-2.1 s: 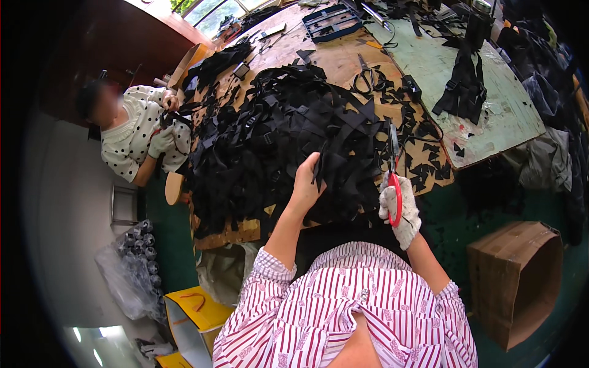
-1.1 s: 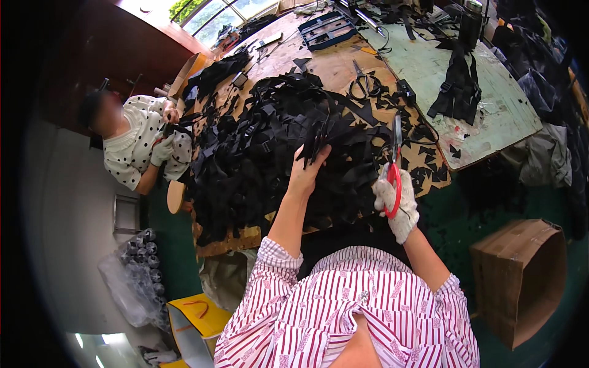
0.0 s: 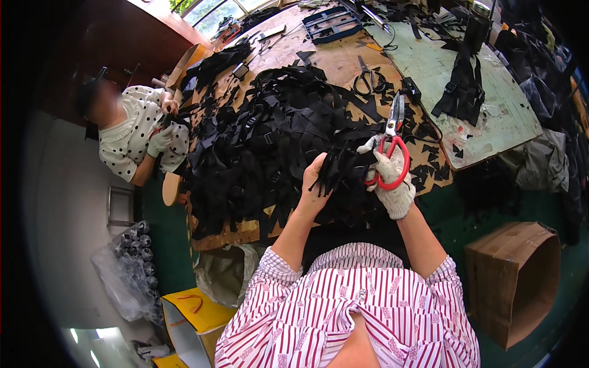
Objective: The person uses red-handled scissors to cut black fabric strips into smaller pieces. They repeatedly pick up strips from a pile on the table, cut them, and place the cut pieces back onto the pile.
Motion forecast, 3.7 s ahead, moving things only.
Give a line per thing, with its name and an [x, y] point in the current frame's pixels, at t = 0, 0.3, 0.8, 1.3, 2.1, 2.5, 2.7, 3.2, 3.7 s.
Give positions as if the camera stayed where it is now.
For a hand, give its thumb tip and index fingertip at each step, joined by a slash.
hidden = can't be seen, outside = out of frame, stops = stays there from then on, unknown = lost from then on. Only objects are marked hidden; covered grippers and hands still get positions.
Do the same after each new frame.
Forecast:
red-handled scissors: [392, 142] [393, 143] [398, 139] [375, 144] [374, 141] [390, 165] [371, 188] [365, 190] [361, 188]
bunch of black fabric straps: [337, 167] [335, 170] [305, 156] [336, 168] [332, 171] [310, 161] [307, 160] [308, 163] [320, 175]
left hand: [342, 169]/[337, 164] [338, 167]/[333, 162] [322, 157]/[330, 158] [345, 186]/[349, 171] [344, 189]/[354, 183] [330, 168]/[329, 171] [326, 164]/[329, 169] [318, 175]/[317, 165] [331, 179]/[330, 167]
right hand: [373, 153]/[375, 144] [374, 156]/[378, 147] [378, 154]/[380, 142] [358, 171]/[362, 150] [358, 172]/[363, 146] [373, 190]/[383, 171] [370, 219]/[382, 192] [367, 223]/[381, 185] [360, 218]/[375, 185]

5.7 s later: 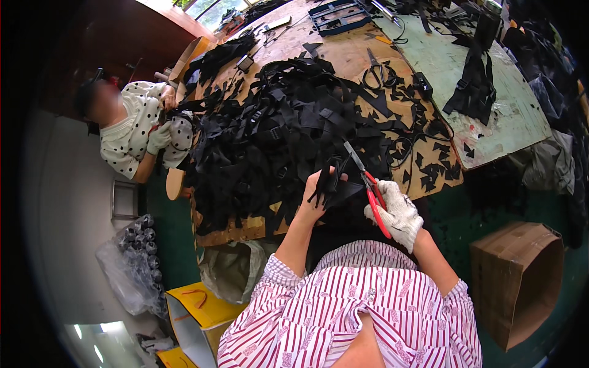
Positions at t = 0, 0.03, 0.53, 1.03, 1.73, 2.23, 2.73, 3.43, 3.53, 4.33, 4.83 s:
red-handled scissors: [368, 182] [368, 182] [382, 194] [372, 189] [369, 187] [368, 186] [385, 180] [395, 178] [394, 176] [368, 185] [370, 180]
bunch of black fabric straps: [332, 179] [332, 179] [322, 169] [328, 172] [324, 169] [325, 173] [327, 175] [319, 126] [323, 128] [311, 150] [319, 162]
left hand: [339, 182]/[341, 172] [339, 182]/[341, 171] [331, 181]/[332, 163] [341, 181]/[343, 171] [339, 176]/[341, 169] [338, 180]/[339, 172] [335, 184]/[335, 169] [320, 133]/[317, 126] [319, 132]/[319, 129] [324, 155]/[325, 155] [340, 166]/[340, 166]
right hand: [368, 209]/[377, 191] [368, 207]/[377, 191] [377, 224]/[390, 195] [367, 218]/[382, 195] [363, 215]/[375, 191] [363, 213]/[373, 194] [375, 196]/[381, 188] [385, 192]/[392, 186] [384, 191]/[391, 185] [364, 214]/[377, 187] [366, 208]/[379, 180]

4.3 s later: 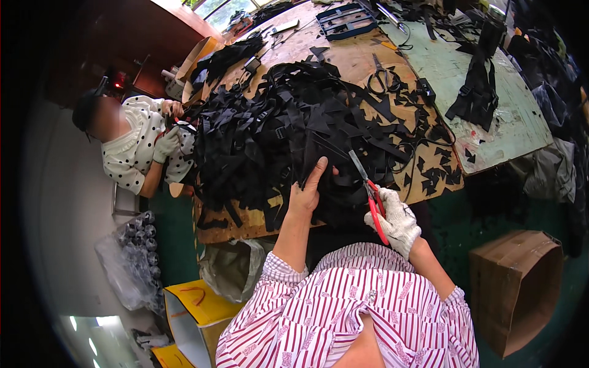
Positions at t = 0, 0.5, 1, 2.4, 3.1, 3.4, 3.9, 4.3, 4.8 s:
red-handled scissors: [370, 190] [372, 185] [370, 185] [407, 183] [385, 185] [387, 188] [384, 190] [390, 186] [387, 184]
bunch of black fabric straps: [315, 155] [323, 167] [323, 169] [341, 124] [327, 152] [324, 157] [330, 164] [338, 165] [345, 172]
left hand: [327, 160]/[328, 160] [343, 172]/[343, 171] [341, 175]/[342, 174] [348, 141]/[344, 131] [339, 162]/[335, 145] [335, 170]/[337, 157] [336, 177]/[344, 164] [352, 178]/[349, 159] [349, 178]/[352, 166]
right hand: [366, 218]/[378, 191] [367, 213]/[381, 185] [365, 213]/[379, 190] [397, 195]/[403, 190] [383, 210]/[393, 195] [383, 215]/[395, 192] [382, 219]/[394, 192] [384, 212]/[398, 189] [381, 210]/[393, 191]

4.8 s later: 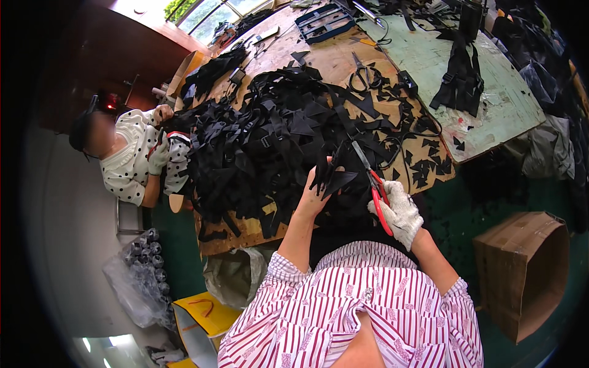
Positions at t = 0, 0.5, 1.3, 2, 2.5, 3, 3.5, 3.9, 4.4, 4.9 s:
red-handled scissors: [375, 180] [377, 176] [409, 177] [403, 177] [351, 140] [359, 149] [384, 161] [381, 163] [342, 187] [342, 183]
bunch of black fabric straps: [331, 172] [339, 174] [194, 95] [193, 119] [313, 159] [312, 163] [305, 120] [268, 122] [269, 158] [294, 164]
left hand: [336, 177]/[338, 166] [337, 181]/[335, 160] [197, 95]/[190, 80] [201, 116]/[206, 117] [311, 165]/[307, 143] [313, 170]/[307, 152] [300, 129]/[296, 125] [279, 128]/[274, 125] [287, 157]/[287, 153] [313, 169]/[308, 163]
right hand: [370, 207]/[382, 187] [372, 199]/[381, 189] [399, 188]/[403, 182] [394, 189]/[400, 184] [333, 169]/[347, 149] [342, 175]/[355, 157] [367, 183]/[379, 167] [364, 187]/[378, 170] [342, 223]/[351, 191] [342, 218]/[351, 184]

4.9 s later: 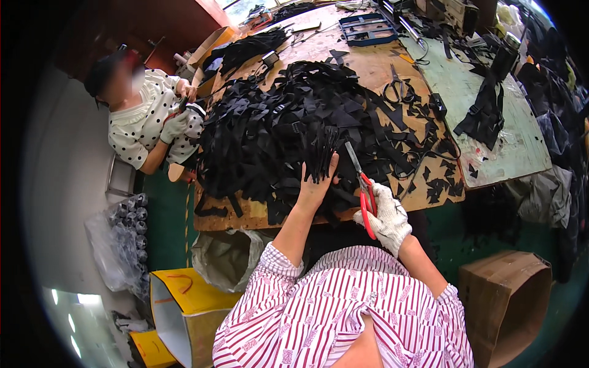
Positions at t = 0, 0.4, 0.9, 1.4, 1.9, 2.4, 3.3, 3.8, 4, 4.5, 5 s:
red-handled scissors: [364, 183] [365, 184] [366, 186] [401, 183] [398, 183] [397, 183] [398, 146] [399, 146] [397, 151] [380, 185] [375, 191]
bunch of black fabric straps: [319, 155] [323, 161] [329, 168] [238, 149] [291, 133] [339, 125] [309, 140] [357, 177] [345, 175] [309, 164] [322, 163]
left hand: [337, 163]/[332, 157] [338, 181]/[336, 155] [338, 178]/[336, 163] [236, 134]/[247, 129] [301, 139]/[305, 123] [331, 135]/[330, 119] [326, 154]/[326, 144] [337, 163]/[342, 154] [319, 164]/[339, 156] [324, 169]/[326, 170] [336, 175]/[333, 164]
right hand: [357, 217]/[372, 185] [361, 213]/[372, 191] [359, 212]/[368, 195] [391, 193]/[395, 188] [389, 195]/[395, 190] [387, 197]/[395, 191] [375, 166]/[392, 148] [377, 158]/[388, 151] [374, 168]/[383, 159] [371, 222]/[387, 196] [369, 227]/[386, 187]

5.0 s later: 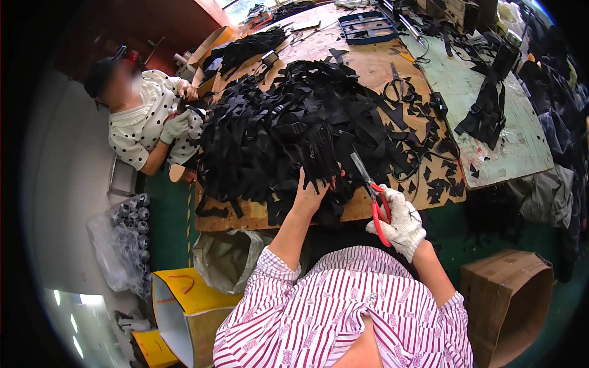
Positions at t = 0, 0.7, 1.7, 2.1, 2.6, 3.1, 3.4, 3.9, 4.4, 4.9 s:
red-handled scissors: [375, 191] [368, 187] [381, 168] [396, 124] [363, 115] [355, 163] [390, 174] [374, 193] [371, 196] [369, 194]
bunch of black fabric straps: [320, 164] [328, 167] [359, 181] [240, 152] [297, 148] [319, 147] [309, 154] [322, 164] [327, 170] [329, 172]
left hand: [334, 176]/[332, 165] [333, 192]/[336, 179] [350, 187]/[353, 170] [272, 141]/[270, 147] [324, 150]/[323, 150] [337, 152]/[343, 152] [332, 158]/[332, 154] [343, 173]/[341, 162] [339, 184]/[334, 165] [337, 186]/[336, 171]
right hand: [368, 228]/[386, 187] [365, 215]/[378, 191] [368, 188]/[379, 170] [383, 143]/[398, 127] [364, 135]/[375, 115] [359, 179]/[364, 159] [377, 201]/[394, 179] [367, 224]/[384, 191] [366, 220]/[378, 196] [362, 218]/[376, 193]

